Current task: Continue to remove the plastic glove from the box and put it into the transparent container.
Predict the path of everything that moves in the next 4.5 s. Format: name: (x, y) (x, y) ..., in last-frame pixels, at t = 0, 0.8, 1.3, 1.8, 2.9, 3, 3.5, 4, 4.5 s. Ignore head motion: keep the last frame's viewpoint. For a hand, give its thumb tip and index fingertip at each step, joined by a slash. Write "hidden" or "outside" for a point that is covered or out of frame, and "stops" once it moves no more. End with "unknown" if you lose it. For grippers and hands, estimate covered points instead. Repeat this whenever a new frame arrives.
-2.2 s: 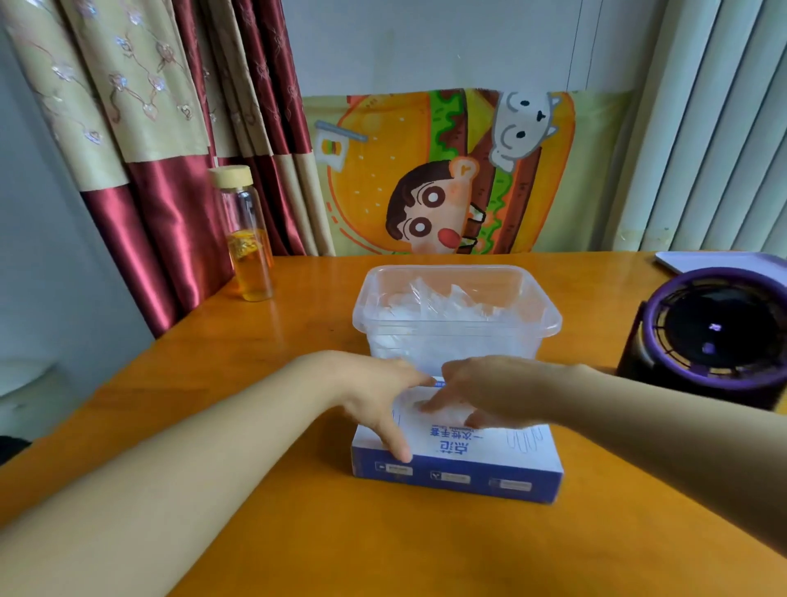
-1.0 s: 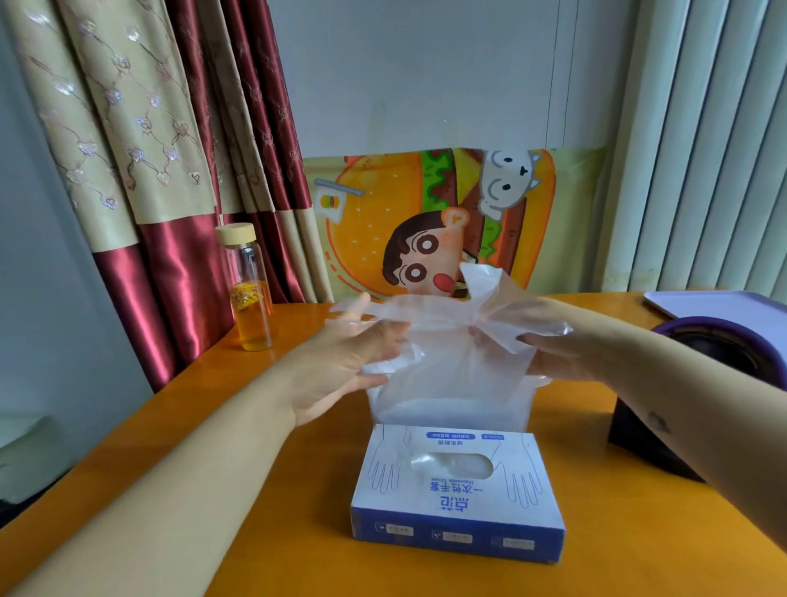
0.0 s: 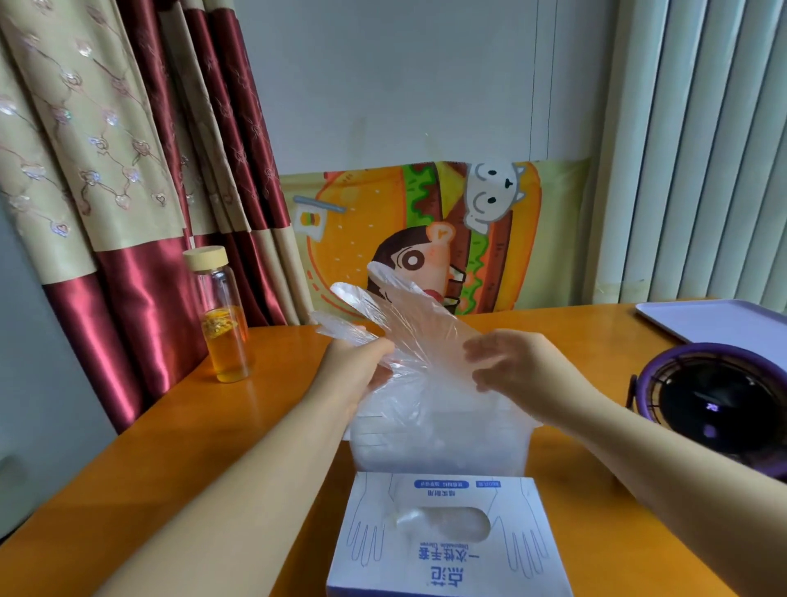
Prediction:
clear plastic glove: (424, 357) (434, 384) (432, 394) (433, 390) (398, 414) (398, 414) (398, 414) (398, 414) hidden
clear plastic glove: hidden hidden hidden hidden (417, 523) (417, 523) (417, 520) (456, 457) (455, 435)
left hand: (394, 342)/(388, 336) (414, 410)/(423, 390) (390, 423)/(421, 414) (403, 403)/(375, 405) (351, 365)/(369, 364) (347, 372)/(372, 361) (426, 572)/(414, 469) (438, 587)/(436, 486) (429, 400)/(367, 287)
right hand: (474, 376)/(458, 348) (476, 388)/(460, 369) (471, 440)/(475, 411) (488, 412)/(481, 397) (435, 480)/(411, 479) (445, 516)/(411, 504) (425, 509)/(423, 516) (460, 354)/(459, 364) (434, 356)/(431, 379)

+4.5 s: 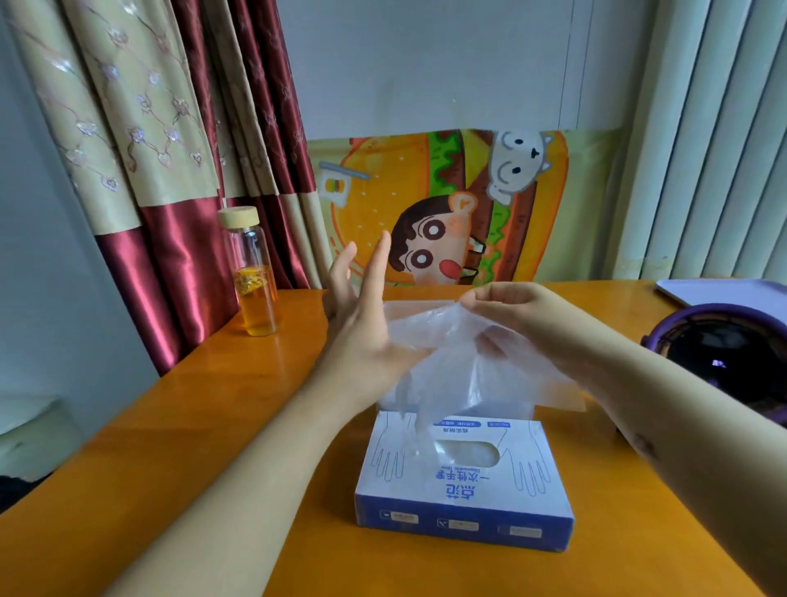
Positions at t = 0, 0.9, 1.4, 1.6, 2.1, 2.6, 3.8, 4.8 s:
clear plastic glove: (473, 367) (466, 368) (449, 352) (441, 347) (453, 355) (446, 354) (429, 342) (429, 342)
left hand: (451, 335)/(400, 231) (448, 335)/(430, 323) (415, 312)/(435, 296) (424, 290)/(437, 267) (416, 372)/(433, 357) (412, 375)/(434, 356) (383, 311)/(344, 340) (429, 495)/(438, 427)
right hand: (457, 299)/(453, 320) (506, 312)/(501, 290) (514, 314)/(487, 313) (503, 319)/(488, 316) (492, 341)/(485, 334) (480, 378)/(479, 364) (475, 334)/(459, 325) (430, 414)/(423, 409)

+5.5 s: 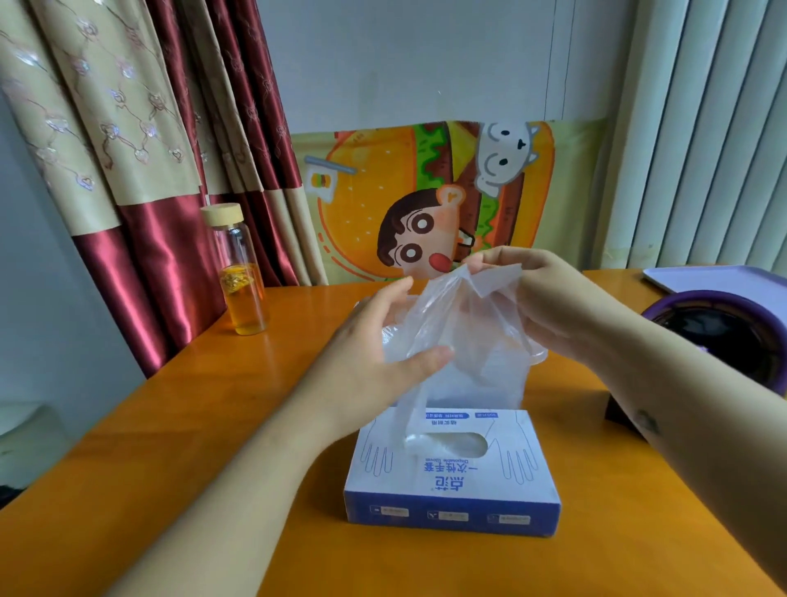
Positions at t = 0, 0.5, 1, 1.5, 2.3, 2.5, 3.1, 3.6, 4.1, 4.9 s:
clear plastic glove: (461, 338) (428, 325) (439, 331) (442, 337) (434, 338) (428, 335) (408, 330) (431, 330) (433, 325) (422, 354)
left hand: (463, 346)/(424, 275) (402, 291)/(404, 305) (429, 266)/(447, 250) (406, 362)/(419, 351) (418, 353)/(408, 348) (392, 353)/(377, 358) (380, 343)/(380, 314) (420, 308)/(436, 298) (432, 352)/(422, 355) (407, 337)/(427, 329)
right hand: (471, 277)/(458, 277) (469, 262)/(482, 269) (489, 308)/(467, 291) (480, 357)/(479, 328) (457, 375)/(453, 341) (461, 372)/(461, 347) (452, 327)/(441, 326) (448, 343)/(442, 343) (459, 357)/(452, 327) (459, 428)/(440, 426)

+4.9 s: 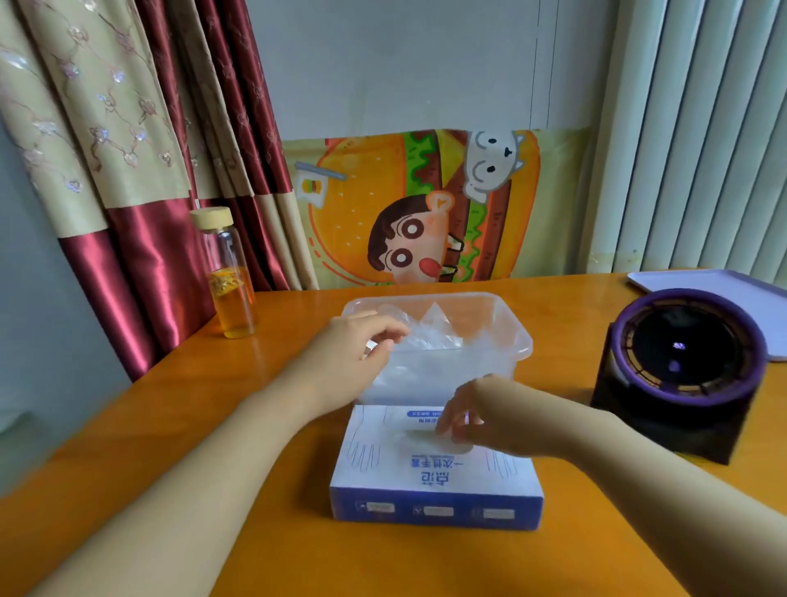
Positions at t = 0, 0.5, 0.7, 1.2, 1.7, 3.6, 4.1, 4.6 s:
clear plastic glove: (428, 441) (417, 445) (427, 445) (419, 443) (455, 390) (391, 337) (421, 345) (413, 344)
left hand: (392, 336)/(413, 328) (404, 433)/(415, 413) (417, 438)/(417, 414) (426, 454)/(421, 420) (434, 433)/(418, 377) (437, 277)/(435, 275) (379, 367)/(379, 370) (382, 363)/(377, 366)
right hand: (445, 426)/(426, 424) (424, 440)/(418, 440) (428, 410)/(427, 421) (413, 414)/(417, 424) (477, 324)/(472, 345) (448, 383)/(432, 345) (448, 383)/(449, 350) (438, 369)/(430, 367)

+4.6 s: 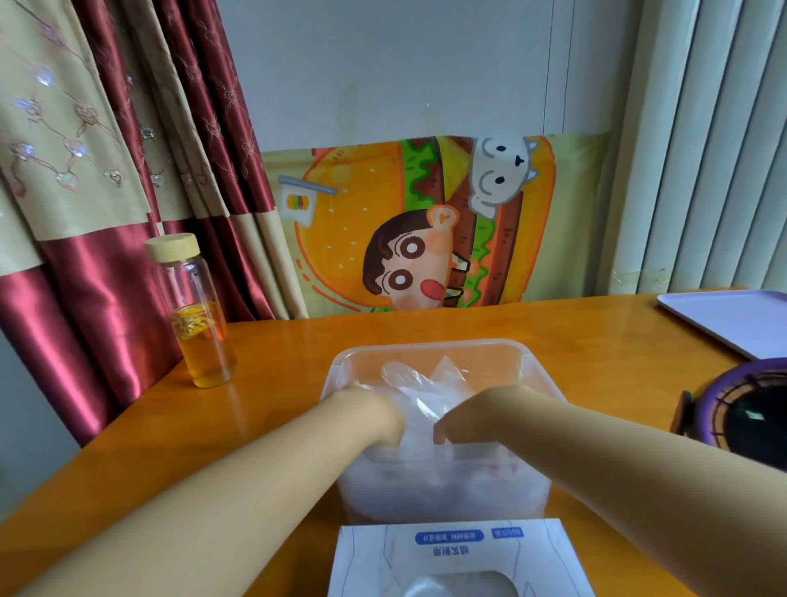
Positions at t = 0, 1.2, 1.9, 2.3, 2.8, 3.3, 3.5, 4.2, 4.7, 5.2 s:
clear plastic glove: (421, 412) (433, 419) (420, 442) (430, 412) (402, 423) (394, 483) stops
left hand: (381, 436)/(375, 433) (419, 423)/(389, 423) (340, 429)/(375, 438) (377, 427)/(383, 423) (345, 393)/(338, 405) (407, 418)/(389, 442) (390, 404)/(389, 429) outside/(412, 513) outside/(423, 526) outside/(436, 564)
right hand: (453, 445)/(442, 434) (465, 402)/(459, 386) (444, 407)/(450, 433) (458, 470)/(467, 458) (460, 447)/(463, 433) (453, 395)/(443, 378) (442, 463)/(428, 466) outside/(417, 596) (452, 537)/(444, 529) (443, 532)/(429, 524)

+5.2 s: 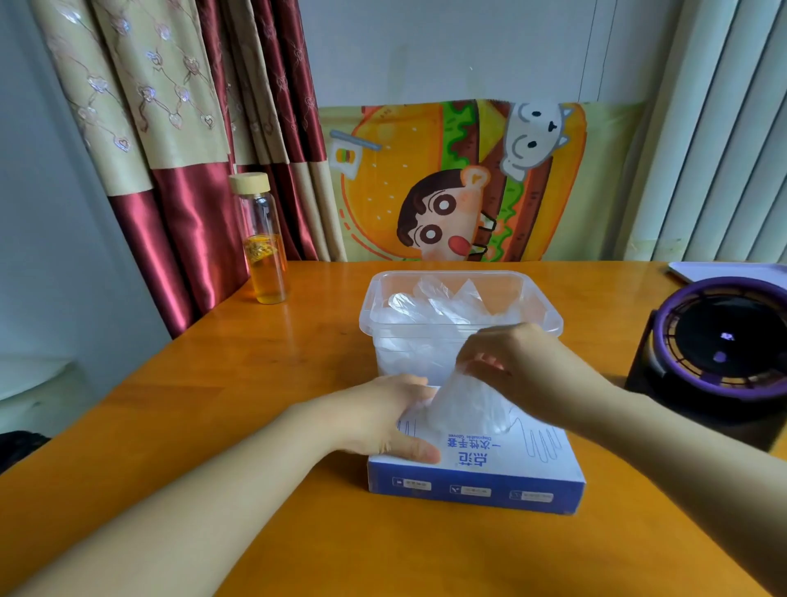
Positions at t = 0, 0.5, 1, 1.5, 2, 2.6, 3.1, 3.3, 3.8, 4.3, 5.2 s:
clear plastic glove: (467, 404) (495, 345) (476, 326) (491, 321) (539, 287) (522, 319) (501, 270) (489, 251) (431, 235) (437, 287) (455, 320)
clear plastic glove: hidden hidden (461, 404) (458, 398) (483, 394) (479, 404) (475, 397) stops
left hand: (451, 452)/(448, 403) (457, 413)/(466, 368) (427, 332)/(405, 255) (457, 334)/(456, 295) (430, 403)/(481, 388) (487, 449)/(497, 419) (444, 315)/(429, 309) (479, 265)/(413, 159) (415, 196)/(418, 216) (416, 241)/(417, 240) (410, 330)/(434, 326)
right hand: (457, 360)/(448, 360) (496, 278)/(489, 286) (483, 273)/(478, 287) (491, 262)/(490, 285) (577, 204)/(551, 230) (542, 234)/(522, 261) (517, 177)/(507, 211) (468, 173)/(460, 199) (481, 132)/(473, 159) (491, 271)/(470, 248) (501, 314)/(488, 304)

